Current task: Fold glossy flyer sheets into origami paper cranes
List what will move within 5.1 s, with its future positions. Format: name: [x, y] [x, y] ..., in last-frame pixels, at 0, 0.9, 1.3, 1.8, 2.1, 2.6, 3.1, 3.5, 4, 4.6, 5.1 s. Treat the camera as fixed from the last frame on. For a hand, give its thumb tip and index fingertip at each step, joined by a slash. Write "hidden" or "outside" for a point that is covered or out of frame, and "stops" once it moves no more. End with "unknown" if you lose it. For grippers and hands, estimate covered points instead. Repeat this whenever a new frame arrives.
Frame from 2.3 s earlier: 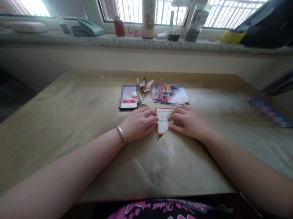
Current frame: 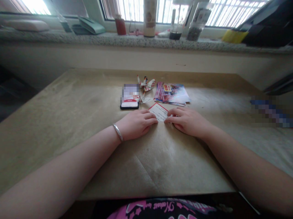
left hand: [152, 125]/[158, 123] [152, 125]/[160, 123] [151, 125]/[159, 123] [152, 125]/[160, 123] [151, 125]/[160, 123] [155, 127]/[162, 122] [156, 127]/[163, 121] [150, 126]/[158, 122] [142, 126]/[150, 123] [131, 123]/[138, 125] [130, 122]/[136, 125]
right hand: [172, 122]/[165, 123] [187, 119]/[178, 124] [189, 119]/[181, 125] [191, 120]/[183, 125] [191, 120]/[184, 125] [174, 121]/[168, 120] [172, 120]/[164, 120] [172, 122]/[163, 121] stops

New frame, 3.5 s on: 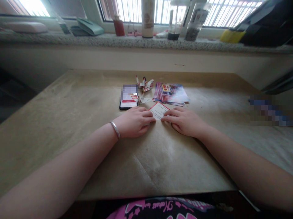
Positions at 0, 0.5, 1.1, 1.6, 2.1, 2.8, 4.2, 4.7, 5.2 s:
left hand: [149, 126]/[156, 122] [141, 127]/[149, 123] [130, 123]/[137, 125] [129, 123]/[135, 126] [129, 122]/[133, 126] [135, 123]/[138, 126] [146, 121]/[143, 117] stops
right hand: [171, 122]/[162, 121] [171, 123]/[162, 121] [171, 123]/[162, 121] [171, 123]/[162, 121] [172, 123]/[161, 121] [178, 121]/[172, 123] [173, 118]/[172, 111] stops

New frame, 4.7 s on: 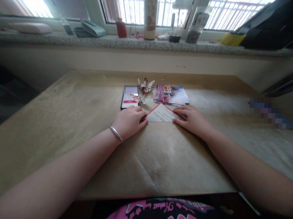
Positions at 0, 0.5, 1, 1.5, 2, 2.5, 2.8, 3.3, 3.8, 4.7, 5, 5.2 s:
glossy flyer sheet with red-bordered white back: [161, 114] [162, 114] [162, 109] [163, 117] [163, 119] [162, 119] [160, 119] [157, 118] [156, 114] [155, 114] stops
left hand: [147, 121]/[145, 118] [146, 120]/[146, 116] [144, 116]/[145, 115] [151, 122]/[155, 120] [154, 130]/[158, 129] [154, 134]/[160, 127] [153, 134]/[158, 128] [155, 138]/[156, 131] [156, 133]/[156, 131] [150, 121]/[147, 123] [148, 120]/[144, 122] [147, 119]/[144, 121]
right hand: [174, 119]/[172, 112] [176, 118]/[173, 111] [178, 116]/[177, 117] [176, 126]/[176, 127] [176, 128]/[176, 131] [174, 129]/[174, 131] [174, 127]/[174, 129] [168, 128]/[168, 130] [168, 125]/[167, 126] [167, 123]/[163, 123] stops

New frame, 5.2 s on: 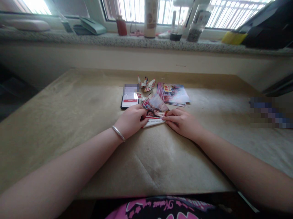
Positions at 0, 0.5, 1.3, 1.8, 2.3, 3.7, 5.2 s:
left hand: [148, 118]/[144, 120] [150, 125]/[146, 124] [151, 124]/[147, 122] [151, 124]/[148, 122] [153, 126]/[153, 121] [156, 130]/[158, 121] [156, 129]/[158, 120]
right hand: [166, 122]/[162, 121] [166, 121]/[161, 120] [166, 121]/[161, 119] [167, 121]/[162, 119] [169, 121]/[167, 121] [172, 121]/[167, 122] [182, 119]/[176, 120]

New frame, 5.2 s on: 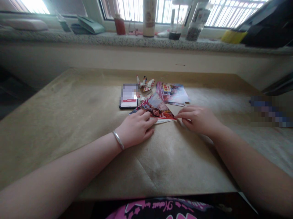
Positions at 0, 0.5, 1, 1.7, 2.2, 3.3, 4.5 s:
left hand: [154, 130]/[157, 120] [154, 130]/[157, 121] [154, 130]/[157, 121] [152, 134]/[158, 123] [149, 128]/[157, 125] [144, 125]/[151, 126] [139, 126]/[149, 128]
right hand: [182, 119]/[175, 120] [175, 122]/[169, 123] [170, 124]/[164, 125] [168, 125]/[159, 125] stops

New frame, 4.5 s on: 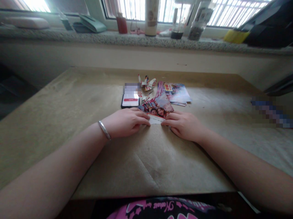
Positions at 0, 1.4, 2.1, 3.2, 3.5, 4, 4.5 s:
glossy flyer sheet with red-bordered white back: [157, 112] [156, 111] [158, 112] [160, 112] [160, 111] [163, 112] [169, 118]
left hand: [141, 125]/[151, 126] [144, 127]/[155, 124] [142, 124]/[149, 127] [140, 121]/[143, 128] [139, 121]/[143, 126] [150, 125]/[157, 124] [152, 129]/[159, 126]
right hand: [170, 125]/[162, 125] [164, 127]/[154, 124] [179, 123]/[169, 125] [188, 121]/[182, 127] [188, 121]/[184, 127] [180, 112]/[172, 104] [177, 109]/[174, 103]

